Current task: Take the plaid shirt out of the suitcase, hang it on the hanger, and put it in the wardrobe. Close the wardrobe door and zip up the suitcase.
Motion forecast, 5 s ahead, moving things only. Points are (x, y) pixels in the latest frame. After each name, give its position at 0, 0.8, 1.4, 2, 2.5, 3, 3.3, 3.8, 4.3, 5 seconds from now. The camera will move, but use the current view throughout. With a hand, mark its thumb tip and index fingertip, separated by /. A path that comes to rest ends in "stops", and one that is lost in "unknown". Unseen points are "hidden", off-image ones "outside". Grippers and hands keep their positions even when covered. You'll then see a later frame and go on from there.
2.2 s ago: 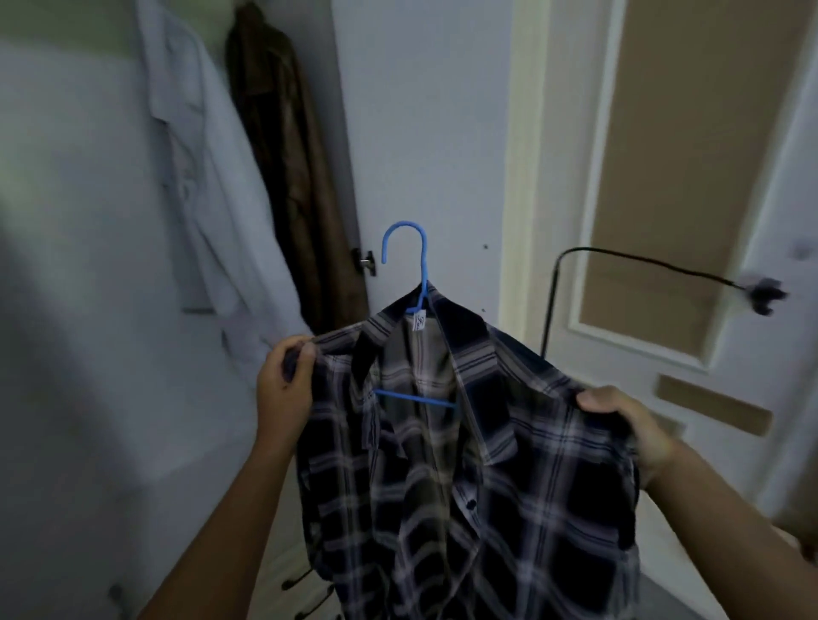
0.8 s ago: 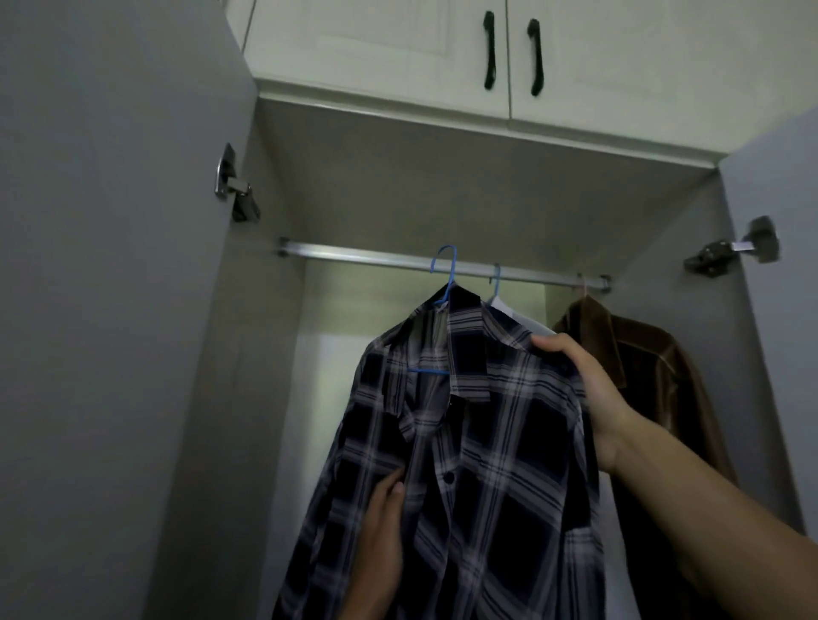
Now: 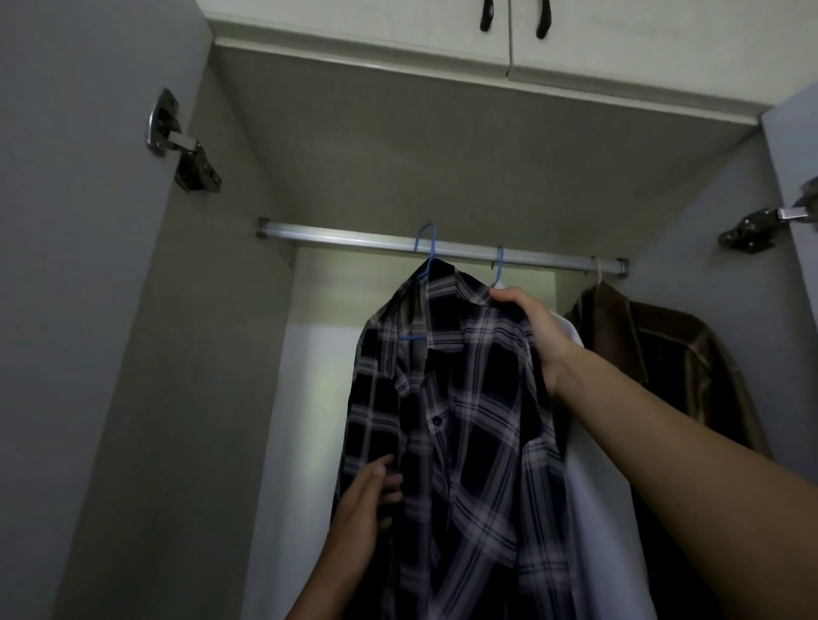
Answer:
plaid shirt on a blue hanger: (454, 467) (443, 476) (428, 549) stops
white wardrobe door with black handle: (800, 179) (800, 179) (800, 179) (800, 179) outside outside outside outside outside outside
left hand: (376, 466)/(394, 456) (362, 431)/(394, 426) (612, 538)/(666, 569) unknown
right hand: (495, 299)/(497, 324) (490, 298)/(465, 337) (792, 262)/(723, 326) unknown

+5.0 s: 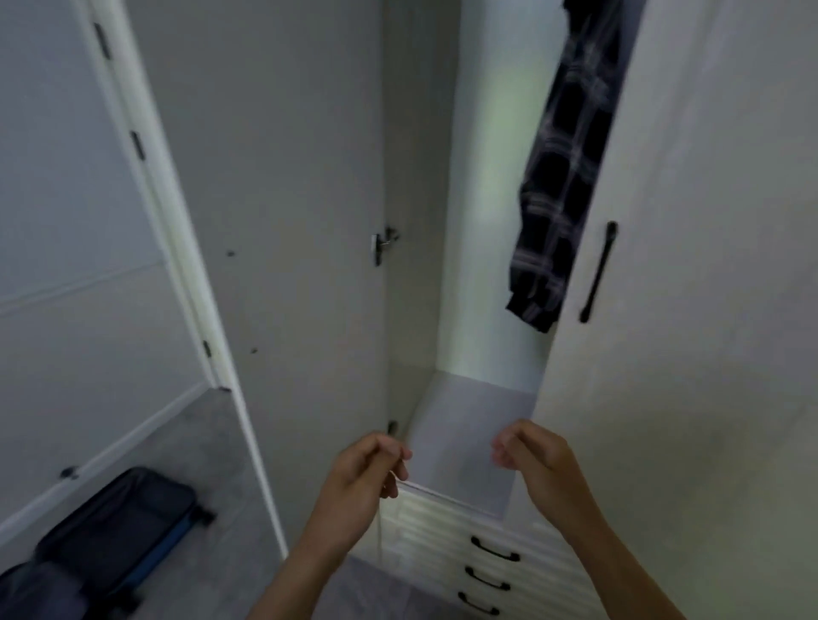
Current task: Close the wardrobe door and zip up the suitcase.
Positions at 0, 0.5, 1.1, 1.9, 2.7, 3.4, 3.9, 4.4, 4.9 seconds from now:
white wardrobe door with black handle: (288, 230) (288, 230) (228, 213) (472, 163) (475, 165) (453, 228) (453, 228) (453, 228) hidden
left hand: (397, 446)/(406, 463) (164, 369)/(190, 360) (265, 327)/(293, 335) (532, 319)/(536, 323) (554, 292)/(554, 297) (330, 353)/(347, 360) (102, 506)/(134, 510) outside/(19, 611) outside/(7, 536)
right hand: (504, 434)/(498, 453) (194, 346)/(185, 316) (247, 304)/(259, 246) (523, 280)/(522, 226) (553, 256)/(550, 210) (451, 309)/(452, 284) (294, 436)/(281, 442) (210, 479)/(197, 504) (162, 425)/(152, 446)

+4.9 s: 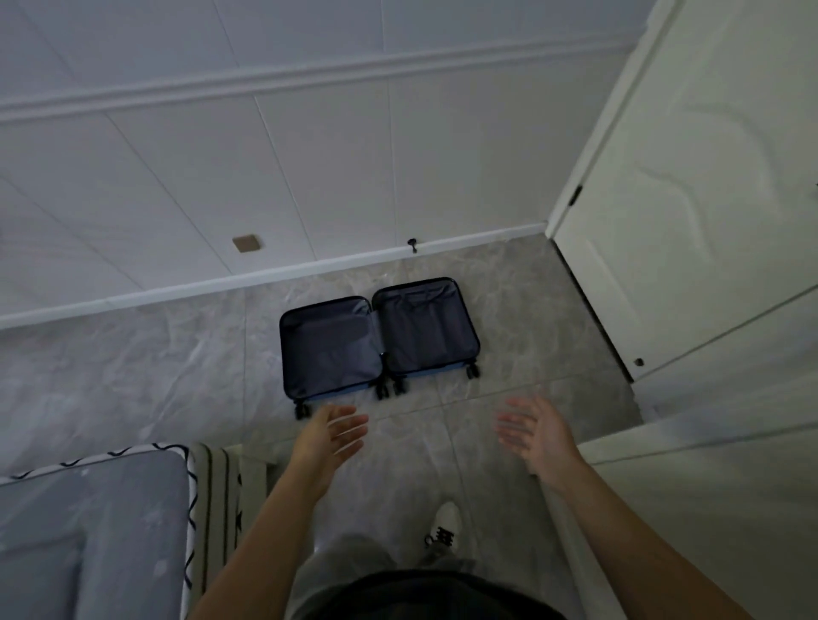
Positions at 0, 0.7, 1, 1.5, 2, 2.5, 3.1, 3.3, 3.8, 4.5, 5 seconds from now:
blue hard-shell suitcase: (378, 339) (378, 339) (378, 339) (378, 339) (377, 337) (382, 321) (380, 307) (372, 309) (341, 321) (330, 337) (325, 340)
left hand: (335, 410)/(357, 416) (358, 318)/(371, 324) (382, 311)/(391, 317) (421, 337)/(426, 340) (444, 372)/(436, 361) (434, 328)/(439, 342) (409, 255)/(428, 268) (377, 267)/(395, 277) (317, 293)/(328, 303) (290, 324)/(281, 339) (274, 333)/(272, 348)
right hand: (528, 396)/(502, 408) (493, 302)/(478, 318) (485, 295)/(473, 308) (478, 325)/(476, 332) (471, 342)/(472, 339) (466, 314)/(466, 308) (419, 303)/(427, 293) (408, 313)/(401, 302) (348, 332)/(332, 326) (325, 343)/(324, 315) (309, 347)/(309, 319)

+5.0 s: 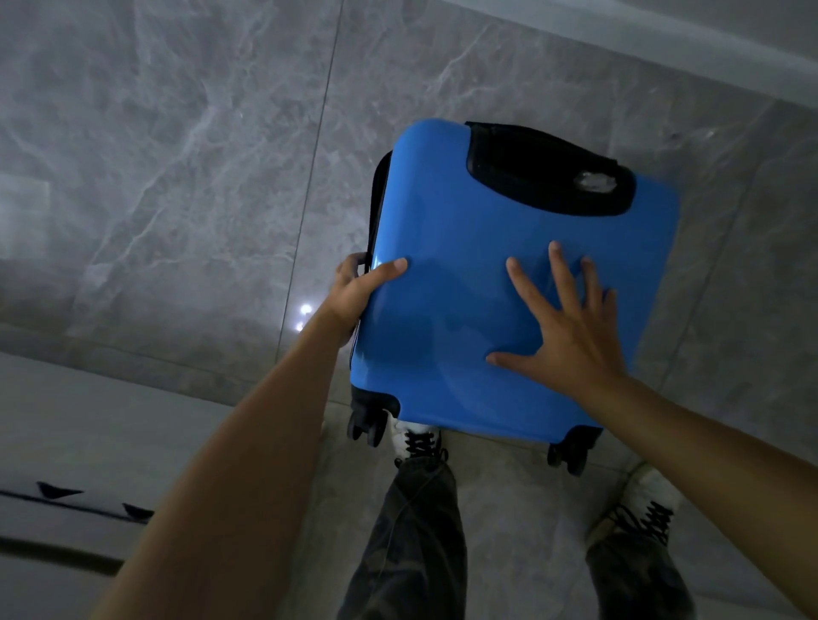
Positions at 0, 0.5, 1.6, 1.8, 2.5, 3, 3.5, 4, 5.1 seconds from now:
blue hard-shell suitcase: (505, 288) (490, 289) (490, 299) (481, 299) (446, 318) (435, 321) (432, 324) (426, 323) (439, 333)
left hand: (407, 260)/(379, 259) (376, 282)/(366, 275) (460, 146)/(447, 138) (503, 129)/(502, 122) (512, 151)/(526, 152) (490, 140)/(510, 146) (491, 159)/(509, 150) (477, 156)/(499, 147) (339, 168)/(340, 192)
right hand: (488, 362)/(519, 265) (464, 355)/(483, 267) (610, 176)/(593, 173) (659, 146)/(645, 153) (613, 225)/(597, 248) (595, 243)/(581, 255) (597, 252)/(584, 260) (589, 234)/(586, 230) (557, 155)/(562, 171)

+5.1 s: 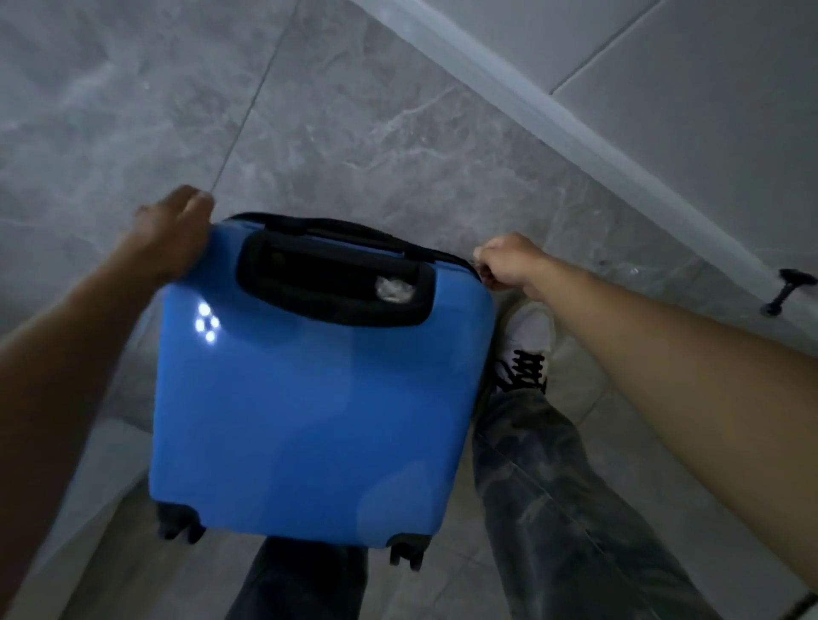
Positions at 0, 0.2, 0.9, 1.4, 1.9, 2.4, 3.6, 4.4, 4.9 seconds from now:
blue hard-shell suitcase: (320, 386) (305, 384) (296, 373) (290, 382) (284, 393) (302, 386) (288, 422) (276, 435) (242, 444)
left hand: (213, 204)/(221, 223) (181, 242)/(221, 258) (188, 237)/(221, 261) (195, 237)/(235, 262) (188, 265)/(237, 292) (183, 252)/(231, 269) (239, 491)/(254, 469) (232, 505)/(242, 481) (218, 507)/(223, 484)
right hand: (476, 254)/(476, 272) (475, 257)/(474, 269) (449, 235)/(448, 251) (330, 213)/(329, 220) (279, 212)/(274, 219) (217, 227)/(222, 237) (197, 256)/(215, 257) (176, 330)/(184, 331) (162, 397)/(163, 403)

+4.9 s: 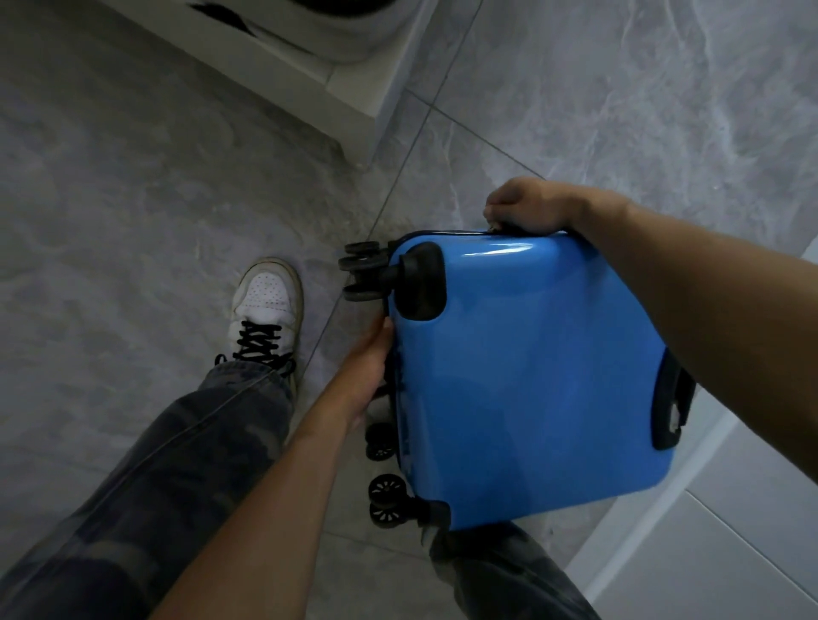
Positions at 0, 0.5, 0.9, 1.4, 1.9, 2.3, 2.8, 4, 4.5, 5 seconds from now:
blue hard-shell suitcase: (530, 373) (557, 305) (596, 256) (600, 246) (628, 235) (622, 264) (610, 314) (597, 320) (593, 313) (593, 302)
left hand: (394, 308)/(412, 303) (412, 294)/(415, 276) (450, 309)/(452, 296) (357, 282)/(371, 273) (417, 223)/(416, 227) (411, 233)/(404, 231) (415, 247)/(415, 236) (435, 316)/(440, 311) (491, 359)/(496, 353) (530, 388)/(534, 378)
right hand: (489, 213)/(502, 231) (406, 198)/(420, 212) (416, 206)/(433, 217) (432, 170)/(439, 181) (456, 223)/(470, 202) (457, 224)/(475, 205) (442, 278)/(450, 214) (462, 288)/(451, 241) (460, 283)/(445, 236) (451, 287)/(438, 234)

